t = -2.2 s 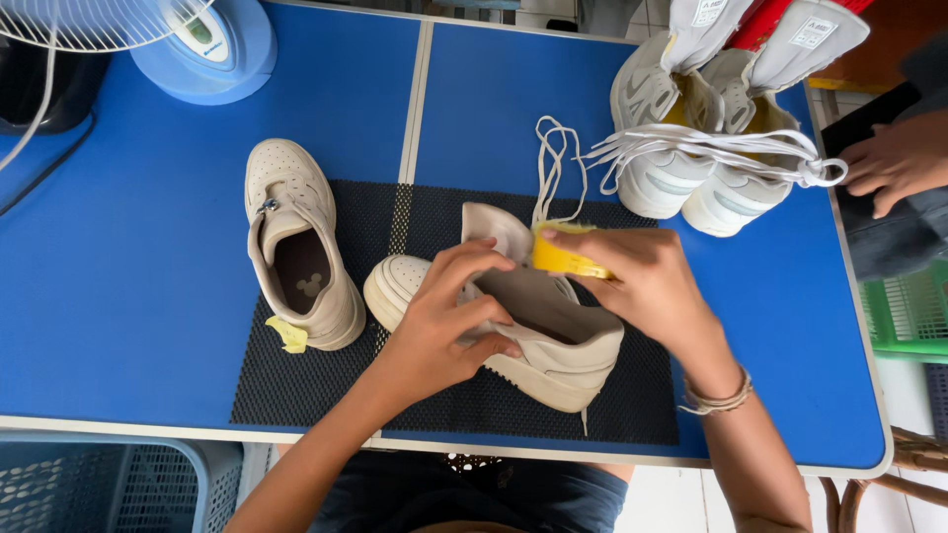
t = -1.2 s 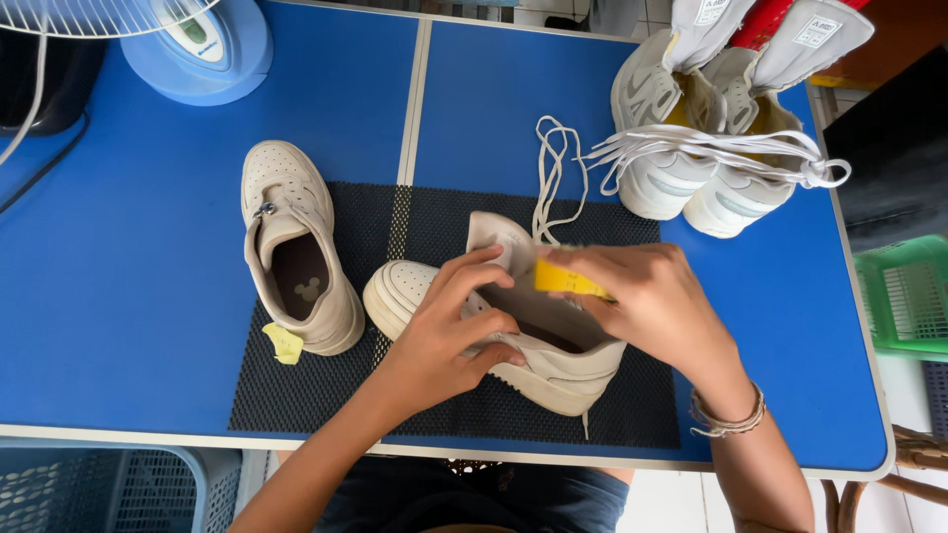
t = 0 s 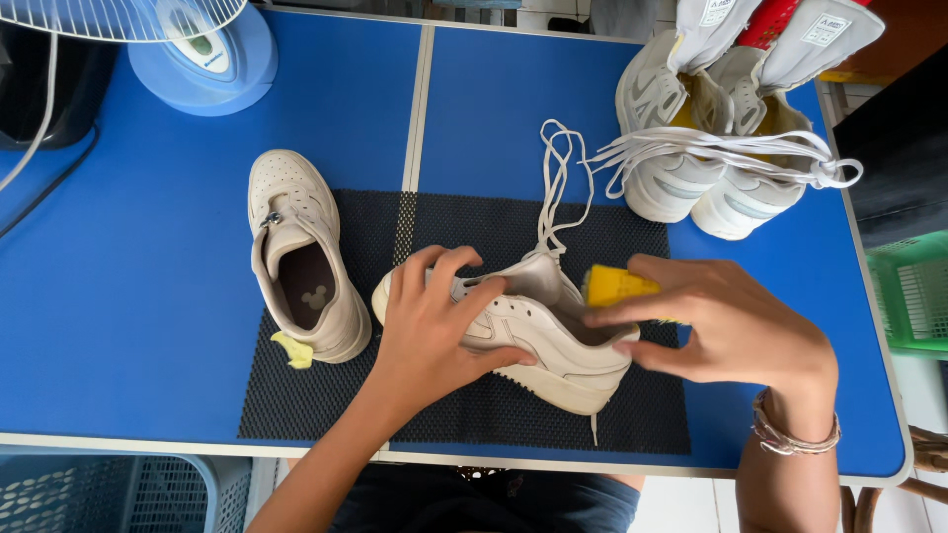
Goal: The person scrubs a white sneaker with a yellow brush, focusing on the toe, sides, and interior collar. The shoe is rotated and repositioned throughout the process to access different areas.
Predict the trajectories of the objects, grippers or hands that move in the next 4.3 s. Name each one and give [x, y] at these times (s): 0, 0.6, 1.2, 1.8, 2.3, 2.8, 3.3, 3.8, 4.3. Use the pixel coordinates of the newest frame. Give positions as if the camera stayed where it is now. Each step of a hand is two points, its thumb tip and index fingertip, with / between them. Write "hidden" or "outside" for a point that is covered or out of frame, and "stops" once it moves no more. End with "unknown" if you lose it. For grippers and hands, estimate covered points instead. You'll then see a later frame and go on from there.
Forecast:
white low-top sneaker: [515, 329] [488, 276] [427, 253] [428, 277] [422, 270] [412, 263] stops
yellow scrub brush: [625, 290] [587, 235] [553, 248] [525, 300] [569, 302] [560, 292] [573, 269] [524, 289] [554, 304]
left hand: [540, 357]/[500, 290] [490, 303]/[468, 269] [397, 263]/[327, 224] [465, 304]/[346, 258] [448, 291]/[343, 256] [439, 290]/[334, 247] [446, 290]/[328, 243] [439, 287]/[327, 243] [433, 295]/[340, 252]
right hand: [620, 347]/[584, 324] [574, 331]/[615, 322] [517, 331]/[560, 315] [524, 325]/[503, 313] [570, 316]/[551, 304] [537, 314]/[517, 316] [534, 292]/[530, 306] [533, 311]/[508, 312] [534, 324]/[537, 267]

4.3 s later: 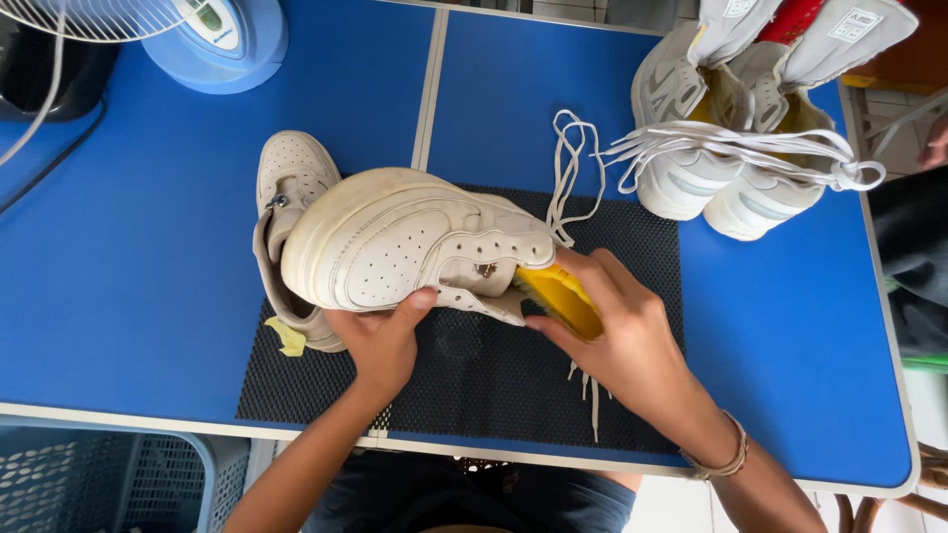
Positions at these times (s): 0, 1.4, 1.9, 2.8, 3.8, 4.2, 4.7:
white low-top sneaker: [419, 249] [474, 251] [482, 265] [482, 249] [476, 250] stops
yellow scrub brush: [563, 298] [633, 238] [593, 241] [614, 231] [535, 303] [552, 296] [555, 299]
left hand: [440, 284]/[347, 236] [430, 250]/[397, 218] [485, 277]/[464, 216] [466, 253]/[502, 268] [484, 287]/[506, 273] [478, 282]/[503, 269] [475, 278]/[507, 263]
right hand: [541, 317]/[547, 258] [572, 303]/[606, 283] [582, 285]/[592, 291] [593, 267]/[641, 251] [529, 326]/[515, 262] [549, 324]/[535, 258] [546, 324]/[537, 259]

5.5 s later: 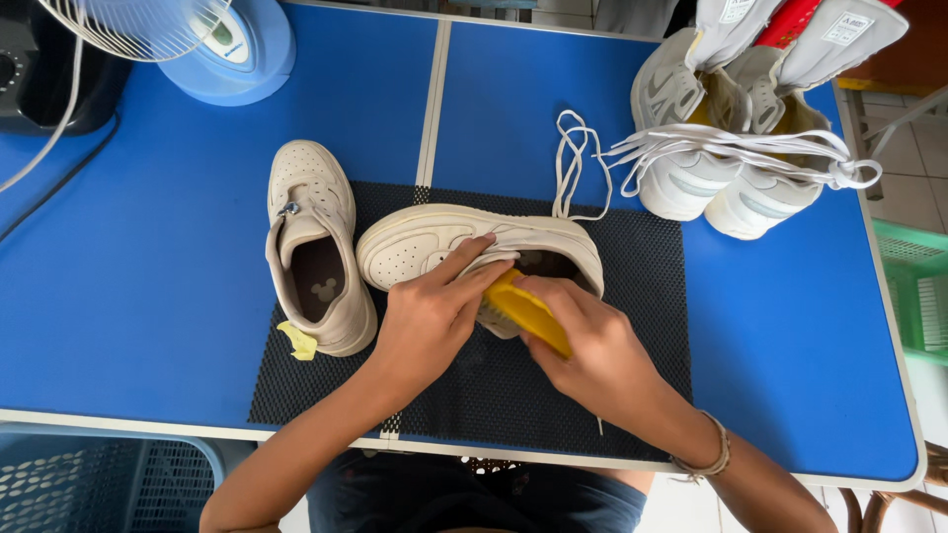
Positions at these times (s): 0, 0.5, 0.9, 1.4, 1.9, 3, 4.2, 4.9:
white low-top sneaker: [478, 252] [479, 257] [476, 254] [482, 251] [481, 250] [479, 245] [507, 252] [510, 270]
yellow scrub brush: [526, 311] [527, 316] [557, 299] [561, 299] [538, 309] [615, 234] [650, 209] [490, 247]
left hand: [481, 278]/[515, 264] [478, 275]/[512, 265] [476, 269]/[511, 263] [472, 273]/[508, 259] [470, 272]/[508, 260] [448, 287]/[429, 197] [470, 285]/[402, 178] [489, 310]/[427, 202]
right hand: [525, 333]/[512, 286] [527, 340]/[513, 290] [559, 326]/[551, 262] [556, 323]/[561, 264] [533, 331]/[532, 278] [603, 236]/[593, 227] [646, 236]/[629, 217] [500, 272]/[468, 247]

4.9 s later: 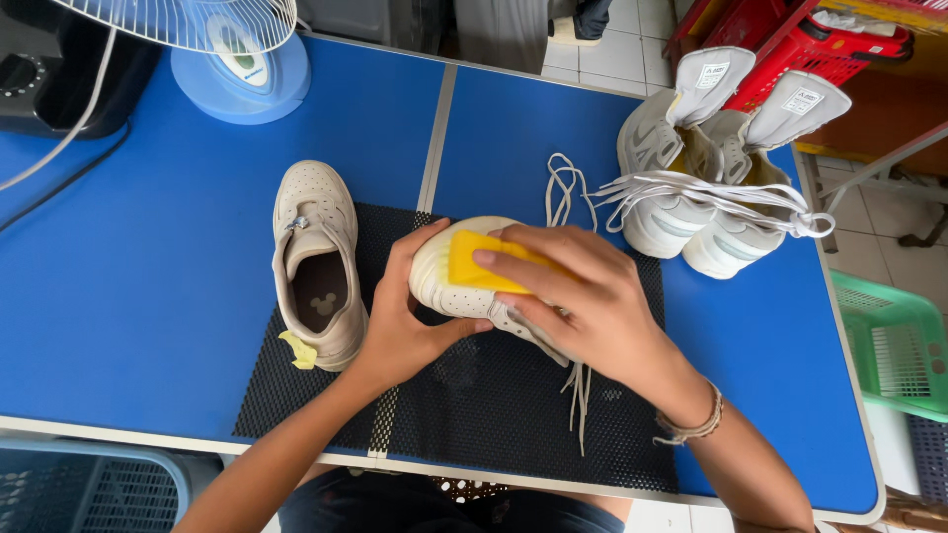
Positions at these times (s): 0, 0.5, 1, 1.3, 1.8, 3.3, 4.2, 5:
white low-top sneaker: [511, 289] [511, 277] [514, 273] [504, 277] [511, 269] [481, 228] [491, 225] [512, 266]
yellow scrub brush: [501, 264] [565, 216] [588, 221] [529, 241] [554, 227] [520, 225] [605, 176] [665, 209]
left hand: [490, 326]/[438, 222] [484, 320]/[431, 214] [486, 310]/[433, 214] [490, 320]/[434, 218] [492, 329]/[437, 219] [421, 227]/[402, 231] [414, 231]/[408, 238] [380, 246]/[414, 238]
right hand: [507, 288]/[482, 262] [563, 230]/[561, 172] [595, 240]/[580, 190] [530, 263]/[520, 217] [558, 251]/[556, 203] [516, 251]/[517, 215] [593, 204]/[575, 177] [653, 259]/[637, 203]

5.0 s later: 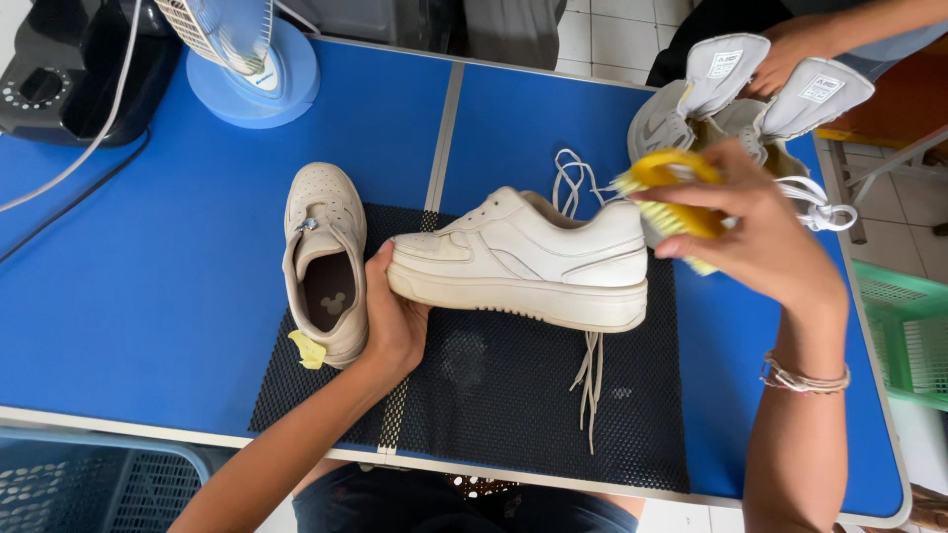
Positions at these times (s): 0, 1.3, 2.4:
white low-top sneaker: [518, 264] [490, 266] [489, 248]
yellow scrub brush: [671, 203] [554, 226] [541, 278]
left hand: [386, 245]/[421, 237] [510, 332]/[454, 231] [481, 322]/[403, 231]
right hand: [659, 254]/[643, 197] [529, 250]/[566, 182] [532, 312]/[534, 246]

